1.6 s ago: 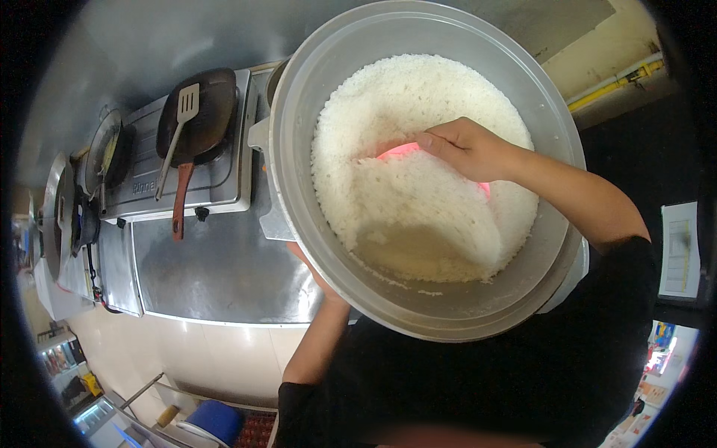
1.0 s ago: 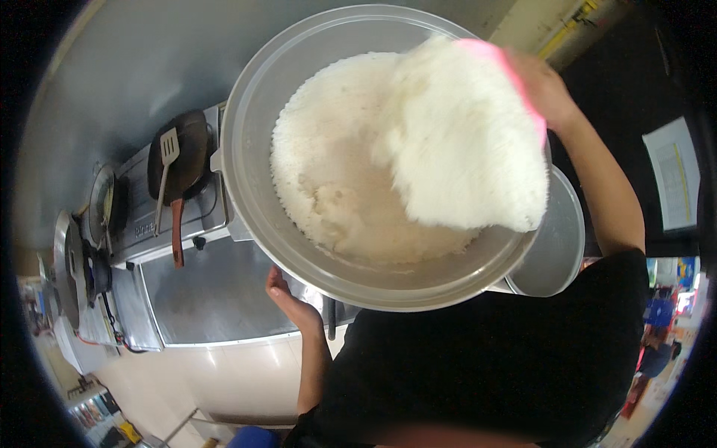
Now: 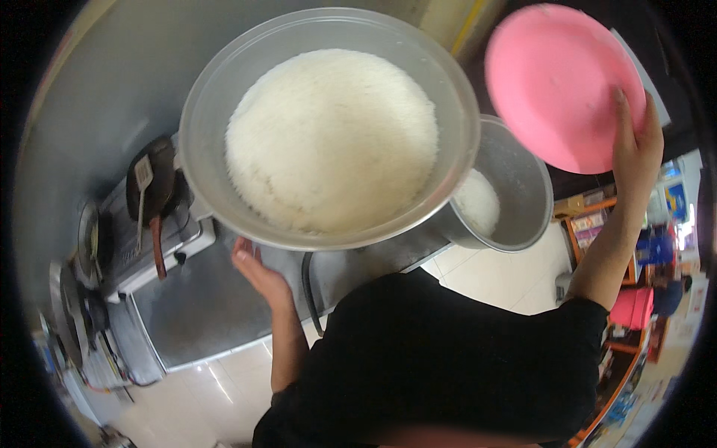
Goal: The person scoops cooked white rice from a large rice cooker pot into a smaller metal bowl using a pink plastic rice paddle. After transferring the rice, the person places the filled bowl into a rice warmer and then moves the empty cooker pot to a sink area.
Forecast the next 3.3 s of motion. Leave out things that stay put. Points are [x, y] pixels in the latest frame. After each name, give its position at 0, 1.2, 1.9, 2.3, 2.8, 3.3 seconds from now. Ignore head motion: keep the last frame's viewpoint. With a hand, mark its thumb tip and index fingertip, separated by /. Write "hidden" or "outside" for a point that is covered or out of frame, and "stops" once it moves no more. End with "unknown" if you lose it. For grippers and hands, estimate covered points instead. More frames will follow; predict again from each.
pink plastic plate: [563, 88] [303, 170] [352, 162] [526, 103] [534, 170] [310, 64]
left hand: [239, 254]/[242, 236] [252, 235]/[245, 214] [239, 291]/[237, 270] [273, 285]/[265, 273] [250, 273]/[248, 259] [247, 230]/[245, 216]
right hand: [614, 92]/[616, 80] [262, 152]/[275, 156] [328, 107]/[332, 123] [559, 78]/[555, 68] [559, 162]/[557, 158] [317, 33]/[321, 22]

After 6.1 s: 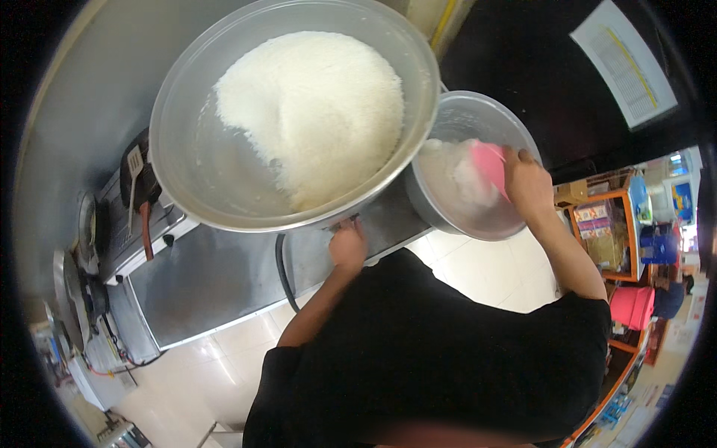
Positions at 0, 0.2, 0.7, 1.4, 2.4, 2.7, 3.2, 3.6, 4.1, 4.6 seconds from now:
pink plastic plate: [491, 170] [494, 174] [525, 155] [352, 59] [317, 144] [317, 157] [275, 150] [322, 68] [491, 138] [545, 73]
left hand: [358, 222]/[348, 228] [361, 223]/[352, 224] [358, 217]/[353, 230] [281, 241]/[289, 249] [271, 209]/[235, 226] [273, 216]/[244, 224] [267, 217]/[235, 222] [240, 277]/[225, 258] [248, 252]/[242, 238] [226, 247]/[220, 229]
right hand: [512, 170]/[507, 153] [512, 162]/[510, 149] [546, 137]/[544, 128] [351, 13]/[352, 2] [289, 118]/[306, 122] [277, 136]/[299, 138] [252, 111]/[263, 120] [361, 4]/[343, 26] [501, 141]/[497, 128] [607, 73]/[599, 60]

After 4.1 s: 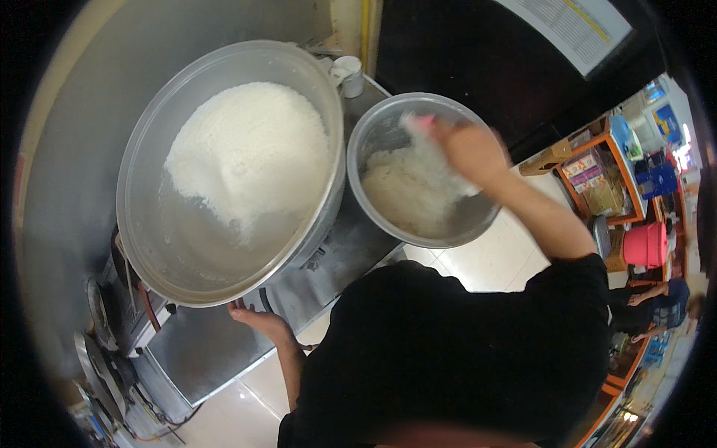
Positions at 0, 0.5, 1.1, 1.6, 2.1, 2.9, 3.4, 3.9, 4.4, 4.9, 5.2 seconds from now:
pink plastic plate: [439, 140] [469, 58] [227, 161] [226, 151] [229, 174] [249, 204] [402, 36] [457, 119] [465, 67] [217, 105] [224, 128]
left hand: [236, 312]/[231, 297] [215, 313]/[208, 295] [212, 293]/[203, 278] [213, 294]/[205, 276] [212, 299]/[204, 275] [214, 315]/[208, 289] [255, 327]/[252, 313] [228, 311]/[222, 299] [214, 303]/[212, 287] [198, 265]/[200, 252] [211, 258]/[216, 245]
right hand: [450, 141]/[443, 127] [546, 33]/[533, 17] [195, 146]/[215, 134] [185, 148]/[201, 139] [197, 178]/[206, 170] [189, 189]/[215, 174] outside [486, 108]/[485, 99] [514, 38]/[511, 32] [198, 80]/[211, 74] [204, 105]/[218, 102]

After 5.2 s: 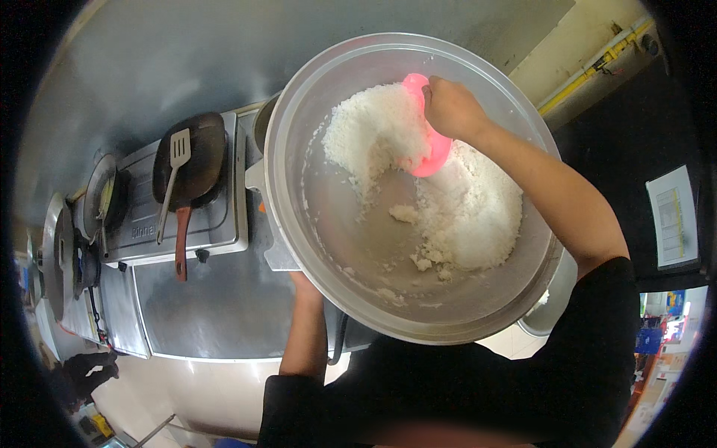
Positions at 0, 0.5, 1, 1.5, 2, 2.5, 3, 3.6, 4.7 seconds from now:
pink plastic plate: [426, 127] [412, 132] [401, 130] [367, 146] [364, 168] [398, 151] [613, 234] [577, 259] [534, 122]
left hand: [304, 234]/[312, 221] [296, 235]/[300, 220] [293, 234]/[293, 214] [292, 234]/[287, 213] [274, 289]/[275, 264] [330, 363]/[323, 362] [369, 346]/[363, 343] [428, 338]/[423, 336] [318, 303]/[314, 295]
right hand: [426, 91]/[433, 98] [397, 89]/[406, 93] [380, 84]/[388, 88] [369, 102]/[374, 105] [344, 119]/[354, 122] [375, 76]/[363, 104] [631, 202]/[626, 194] [588, 268]/[589, 255] [566, 103]/[567, 87]

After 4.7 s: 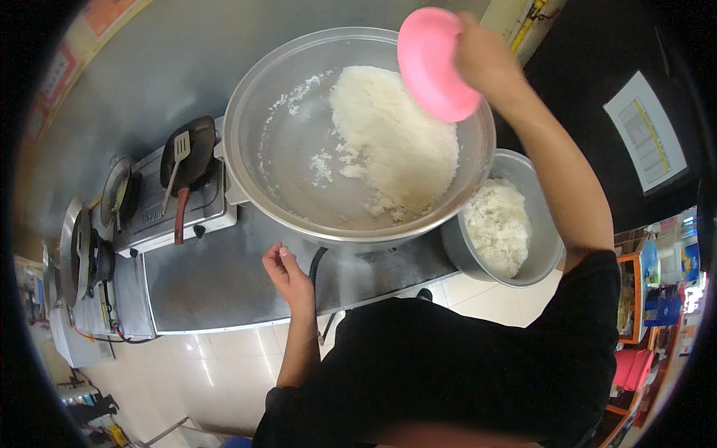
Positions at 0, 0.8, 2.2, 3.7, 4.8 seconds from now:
pink plastic plate: [439, 65] [361, 116] [515, 200] [396, 90] [365, 100]
left hand: [282, 251]/[282, 248] [311, 231]/[305, 217] [259, 253]/[267, 247] [274, 209]/[267, 197] [307, 209]/[297, 201]
right hand: [461, 38]/[464, 27] [342, 90]/[350, 89] [524, 205]/[524, 196] [382, 71]/[392, 69] [340, 98]/[337, 99]

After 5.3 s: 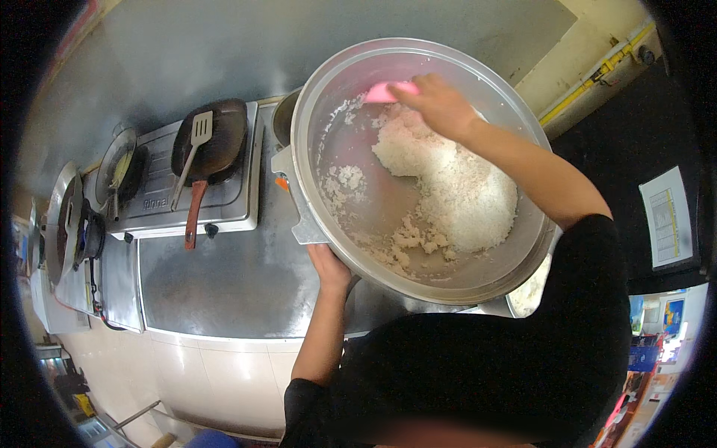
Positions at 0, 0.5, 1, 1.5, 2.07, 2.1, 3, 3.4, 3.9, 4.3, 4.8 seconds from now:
pink plastic plate: [401, 96] [401, 95] [424, 112] [412, 190] [415, 221] [411, 221] [382, 158] [538, 146] [550, 254] [612, 259] [523, 149]
left hand: [326, 229]/[332, 215] [331, 231]/[322, 218] [331, 233]/[327, 220] [338, 226]/[325, 211] [349, 242]/[336, 224] [352, 243]/[339, 225] [301, 298]/[291, 269] [292, 320]/[292, 299] [304, 287]/[306, 265] [294, 298]/[292, 276] [349, 286]/[322, 262]
right hand: [421, 101]/[393, 88] [421, 100]/[396, 86] [417, 88]/[417, 83] [393, 169]/[389, 160] [422, 174]/[419, 183] [423, 172]/[418, 183] [404, 114]/[390, 125] [589, 146]/[560, 142] [551, 267]/[557, 249] [640, 264]/[642, 259] [545, 134]/[532, 114]

